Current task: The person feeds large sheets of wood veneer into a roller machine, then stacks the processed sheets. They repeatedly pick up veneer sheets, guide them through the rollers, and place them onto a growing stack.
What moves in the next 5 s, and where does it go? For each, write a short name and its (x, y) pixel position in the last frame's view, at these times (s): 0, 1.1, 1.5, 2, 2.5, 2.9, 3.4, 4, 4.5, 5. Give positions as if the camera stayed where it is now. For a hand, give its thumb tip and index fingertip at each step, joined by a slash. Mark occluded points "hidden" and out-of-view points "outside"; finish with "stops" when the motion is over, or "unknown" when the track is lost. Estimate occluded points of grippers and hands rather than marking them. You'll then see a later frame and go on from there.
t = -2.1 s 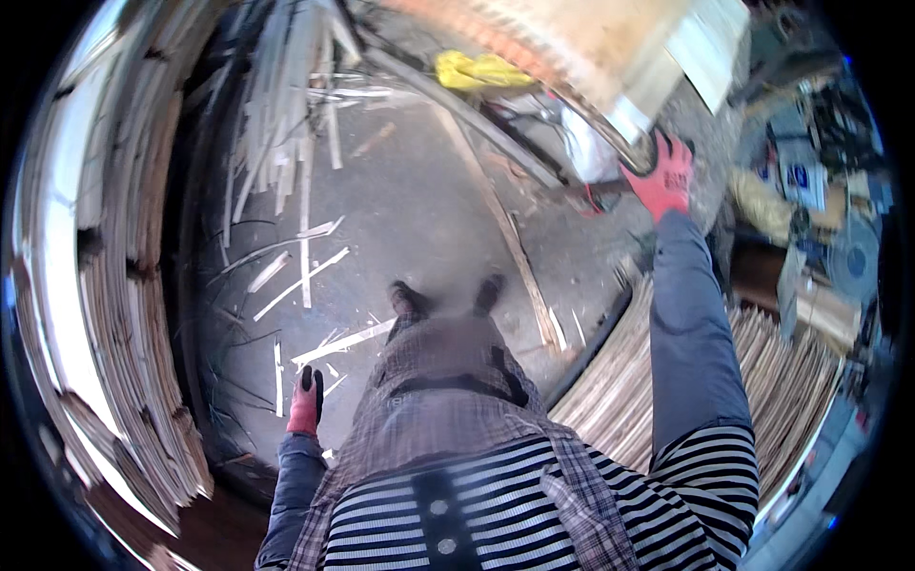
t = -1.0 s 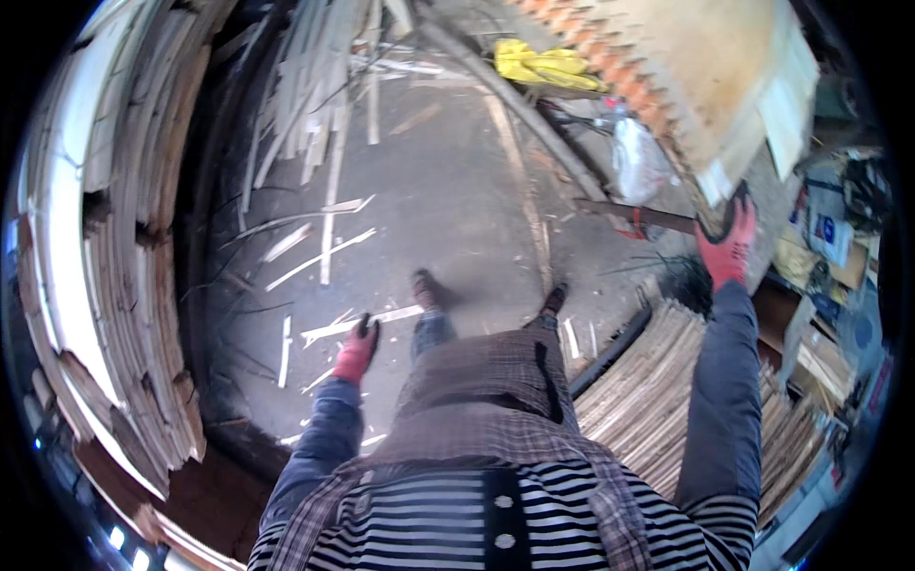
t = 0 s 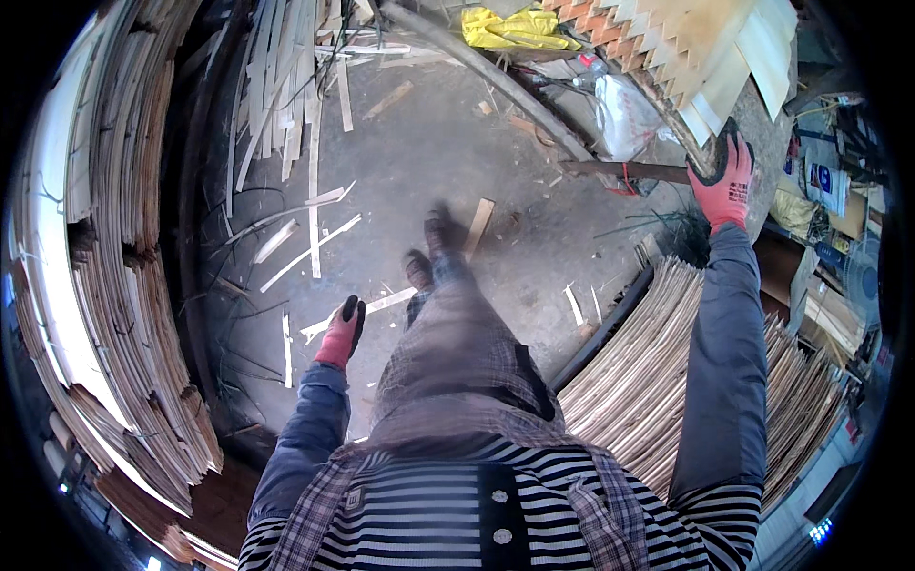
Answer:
left hand: (359, 308)/(353, 300) (392, 258)/(403, 228) (361, 248)/(357, 224) (431, 247)/(430, 223) (453, 247)/(447, 229) (466, 262)/(476, 218) unknown
right hand: (694, 162)/(728, 132) (665, 166)/(697, 127) (671, 168)/(703, 130) (668, 170)/(699, 129) (671, 175)/(705, 135) (683, 175)/(718, 140) (693, 177)/(725, 144) (674, 186)/(710, 152) (669, 184)/(700, 158) (670, 188)/(703, 161)

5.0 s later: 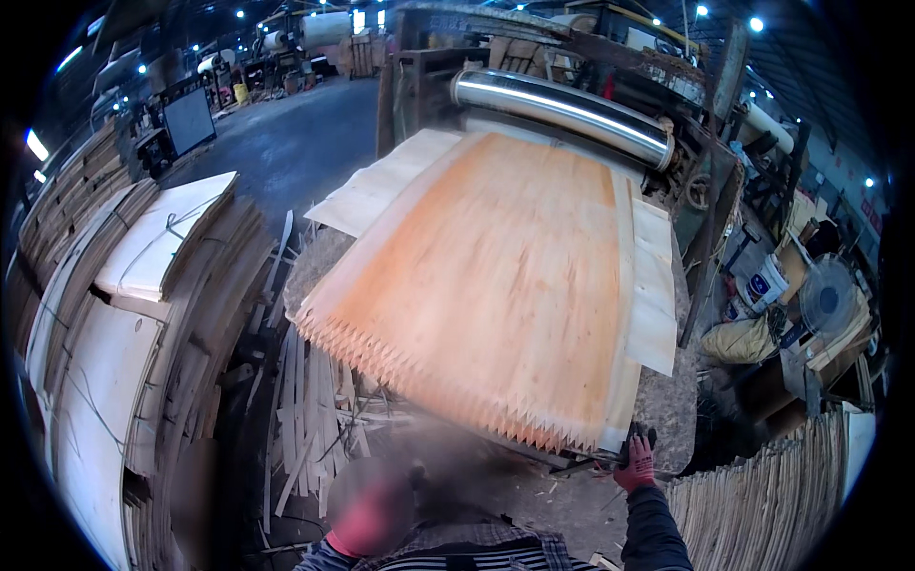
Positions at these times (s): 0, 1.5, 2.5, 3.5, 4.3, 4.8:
left hand: (413, 502)/(421, 480) outside (355, 545)/(342, 525) (428, 545)/(431, 528) outside/(533, 561) outside/(565, 568)
right hand: (618, 467)/(633, 437) (630, 451)/(651, 415) (630, 429)/(642, 411) (620, 466)/(649, 426) (621, 476)/(642, 450) unknown

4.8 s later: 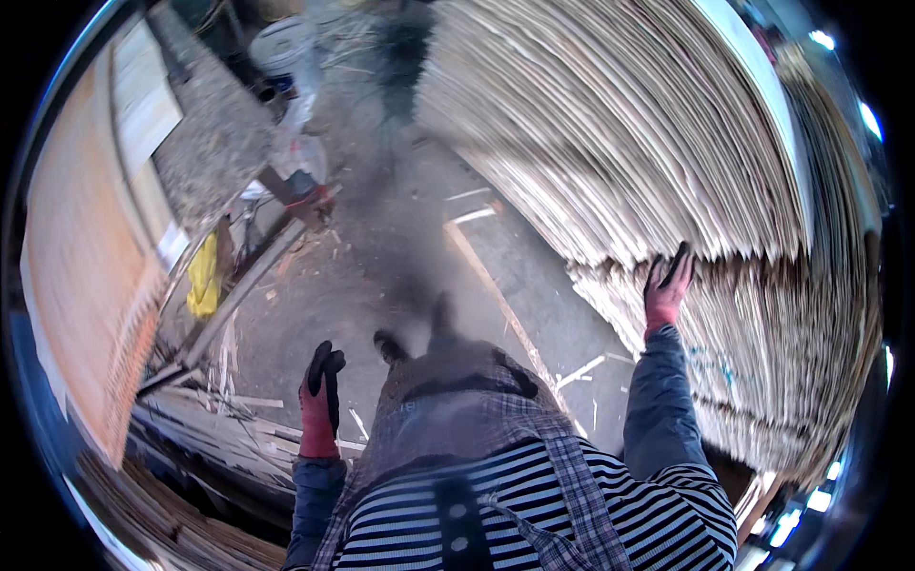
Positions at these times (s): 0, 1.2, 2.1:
left hand: (329, 365)/(326, 345) (529, 309)/(520, 297) (470, 326)/(460, 309)
right hand: (661, 259)/(687, 243) (714, 261)/(733, 254) (647, 205)/(664, 174)

